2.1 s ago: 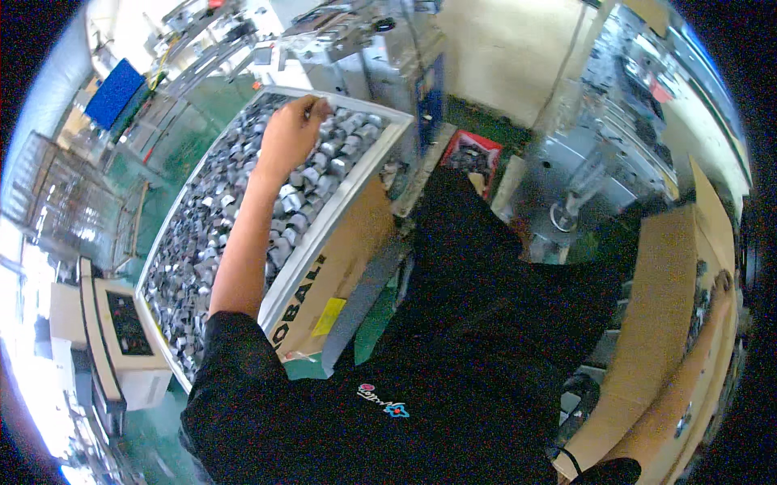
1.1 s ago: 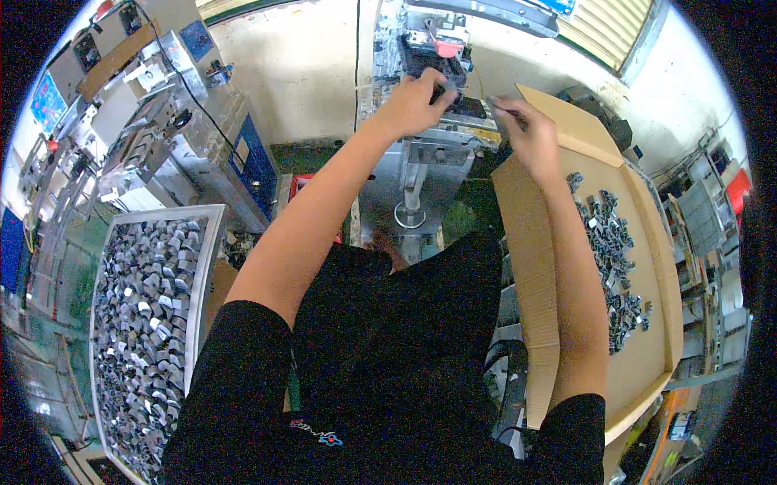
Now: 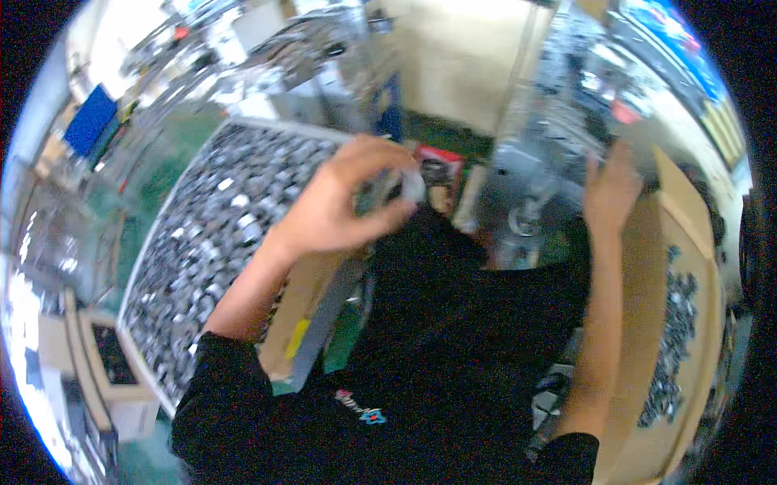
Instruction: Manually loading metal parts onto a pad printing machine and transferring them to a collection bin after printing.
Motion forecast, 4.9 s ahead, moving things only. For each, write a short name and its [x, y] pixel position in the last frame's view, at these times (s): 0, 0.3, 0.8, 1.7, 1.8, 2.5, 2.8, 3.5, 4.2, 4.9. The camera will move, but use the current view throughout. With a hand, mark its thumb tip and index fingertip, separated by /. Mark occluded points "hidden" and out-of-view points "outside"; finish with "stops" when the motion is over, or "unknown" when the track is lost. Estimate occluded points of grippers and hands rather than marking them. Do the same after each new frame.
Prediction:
small curved gray metal part: [413, 186] [209, 172] [211, 222] hidden hidden hidden hidden hidden hidden hidden
left hand: [404, 204]/[410, 167] [214, 178]/[208, 170] [218, 226]/[208, 215] [218, 178]/[221, 179] [228, 166]/[231, 168] [599, 114]/[600, 111] [596, 108]/[595, 106] [605, 148]/[590, 112] stops
right hand: [592, 155]/[620, 140] [596, 171]/[613, 149] [596, 171]/[612, 151] [631, 173]/[636, 159] [662, 184]/[664, 172] [677, 270]/[683, 265] [685, 257]/[690, 256] [689, 252]/[695, 253] [684, 251]/[688, 252] [683, 251]/[687, 250]

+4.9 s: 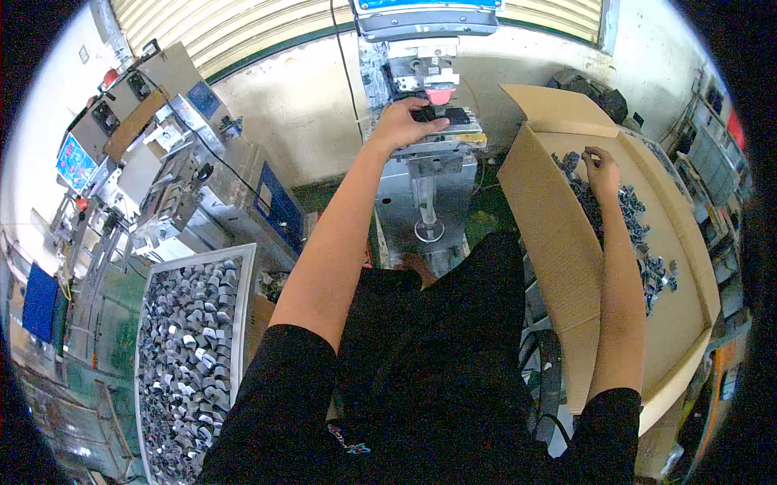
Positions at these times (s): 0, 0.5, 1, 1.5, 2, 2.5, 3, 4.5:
small curved gray metal part: [424, 113] [427, 107] [420, 95] [409, 133] [188, 275] [197, 320] [198, 310] hidden
small curved gray metal part: [590, 155] [528, 121] [441, 106] hidden hidden hidden hidden [431, 109]
left hand: [448, 127]/[424, 108] [437, 116]/[417, 102] [425, 93]/[410, 99] [430, 138]/[413, 126] [191, 279]/[182, 272] [207, 323]/[193, 320] [204, 309]/[194, 306] [423, 104]/[427, 96]
right hand: [584, 152]/[588, 148] [531, 121]/[528, 114] [443, 110]/[443, 104] [447, 124]/[447, 108] [444, 150]/[454, 121] [444, 151]/[455, 122] [451, 152]/[458, 124] [587, 152]/[584, 143]

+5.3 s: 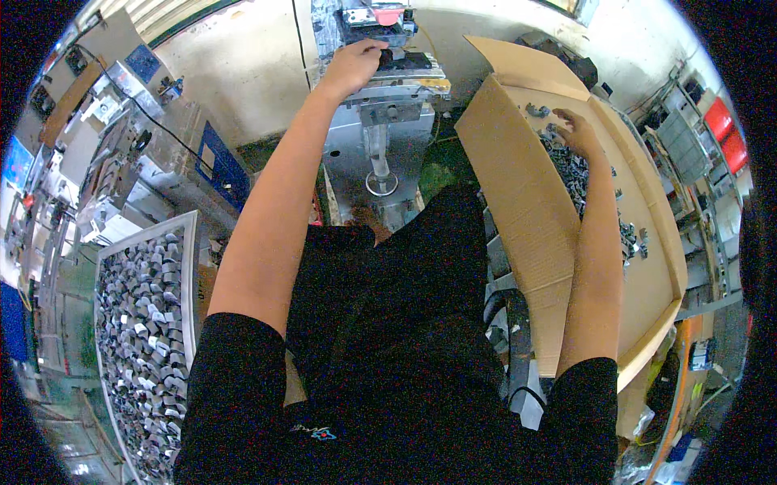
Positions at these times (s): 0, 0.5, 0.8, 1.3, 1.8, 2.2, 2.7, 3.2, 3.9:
small curved gray metal part: [388, 56] [388, 56] [395, 45] [378, 39] [379, 37] [360, 35] [171, 186] [114, 292] [131, 284]
small curved gray metal part: hidden [554, 85] [479, 56] [407, 50] [393, 53] [387, 59] stops
left hand: [378, 47]/[384, 43] [406, 64]/[388, 44] [404, 60]/[377, 42] [381, 36]/[362, 39] [381, 36]/[357, 40] [359, 32]/[348, 36] [165, 198]/[160, 188] [113, 299]/[104, 291] [137, 285]/[124, 285]
right hand: [556, 121]/[553, 111] [554, 88]/[556, 79] [480, 58]/[479, 43] [405, 53]/[403, 47] [393, 61]/[400, 53] [375, 96]/[402, 55] [400, 155]/[406, 123] [409, 222]/[415, 217] [410, 223]/[416, 218]

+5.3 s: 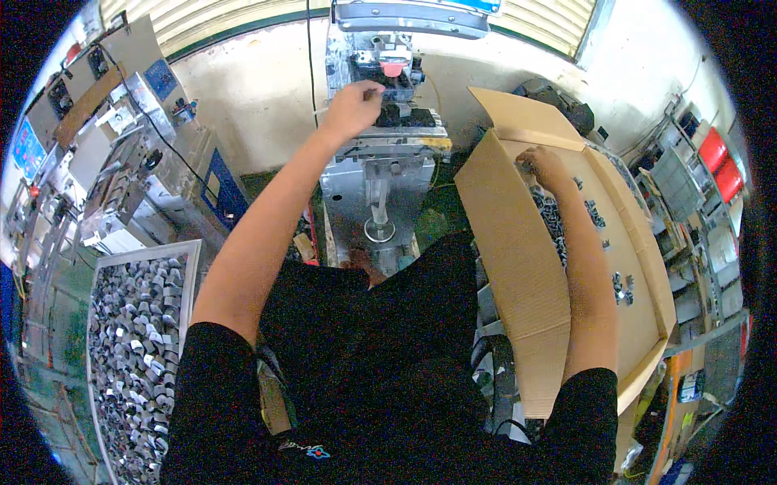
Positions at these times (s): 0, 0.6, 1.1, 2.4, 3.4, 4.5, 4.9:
small curved gray metal part: [390, 113] [390, 97] [372, 85] [366, 90] [373, 92] [97, 285] [112, 291]
small curved gray metal part: [524, 162] [421, 95] [399, 107] [380, 112] [390, 97] [105, 276] [122, 286]
small curved gray metal part: [541, 173] [541, 173] [541, 173] [532, 158] [456, 106] hidden hidden
left hand: [379, 95]/[379, 91] [397, 102]/[385, 94] [375, 85]/[362, 89] [371, 92]/[365, 93] [399, 115]/[383, 91] [111, 278]/[98, 277] [129, 290]/[114, 284]
right hand: [536, 167]/[520, 155] [422, 99]/[421, 91] [400, 113]/[400, 107] [528, 162]/[529, 151] [461, 111]/[465, 106] [407, 107]/[406, 96] [400, 146]/[405, 113]

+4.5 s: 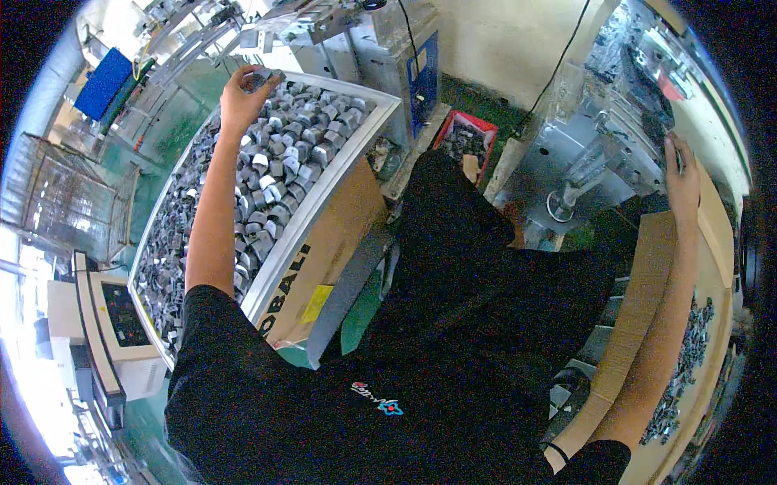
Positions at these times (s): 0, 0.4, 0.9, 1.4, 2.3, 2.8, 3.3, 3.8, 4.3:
small curved gray metal part: [253, 80] [263, 96] [247, 100] [266, 102] hidden hidden hidden hidden hidden
small curved gray metal part: [270, 75] [279, 96] hidden hidden hidden hidden hidden hidden hidden
small curved gray metal part: hidden hidden hidden hidden hidden [645, 123] [645, 123] [660, 132] [651, 105]
small curved gray metal part: hidden hidden hidden hidden hidden hidden [692, 283] [713, 213] [659, 125]
left hand: [278, 80]/[259, 72] [286, 102]/[269, 89] [269, 105]/[259, 100] [271, 105]/[262, 99] [247, 79]/[242, 86] [441, 4]/[445, 11] [653, 102]/[650, 93] [661, 142]/[652, 119] [659, 107]/[642, 98]
right hand: [667, 142]/[668, 131] [649, 170]/[669, 149] [593, 232]/[602, 216] [601, 244]/[597, 239] [619, 236]/[612, 229] [734, 246]/[733, 240] [694, 288]/[695, 285] [722, 216]/[718, 214] [664, 127]/[663, 126]

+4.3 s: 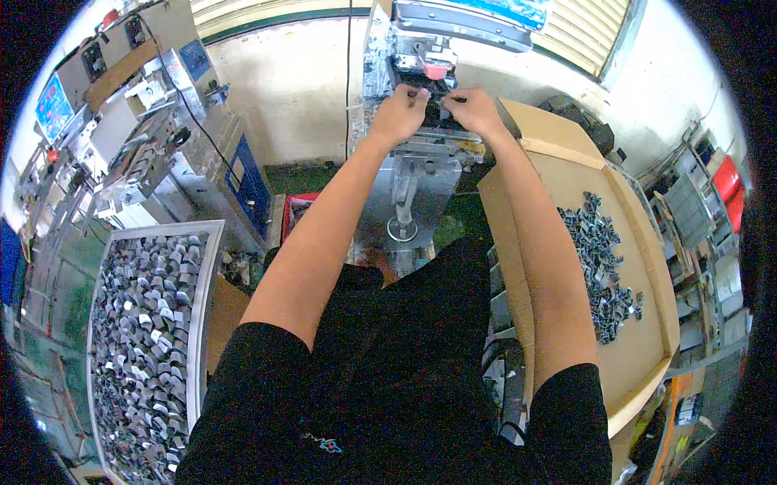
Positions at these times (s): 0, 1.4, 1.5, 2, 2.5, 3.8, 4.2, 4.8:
small curved gray metal part: [420, 93] [136, 242] [142, 238] [156, 234] [157, 234] [161, 235] hidden hidden
small curved gray metal part: [446, 102] [424, 111] stops
left hand: [426, 90]/[412, 93] [146, 231]/[141, 232] [147, 238]/[139, 237] [164, 240]/[155, 235] [164, 239]/[155, 235] [166, 237]/[156, 235] [158, 234]/[151, 237] [175, 176]/[177, 177]
right hand: [443, 101]/[444, 101] [608, 182]/[611, 164] [602, 186]/[604, 167] [592, 186]/[597, 167] [585, 194]/[589, 189] [580, 199]/[585, 193] unknown

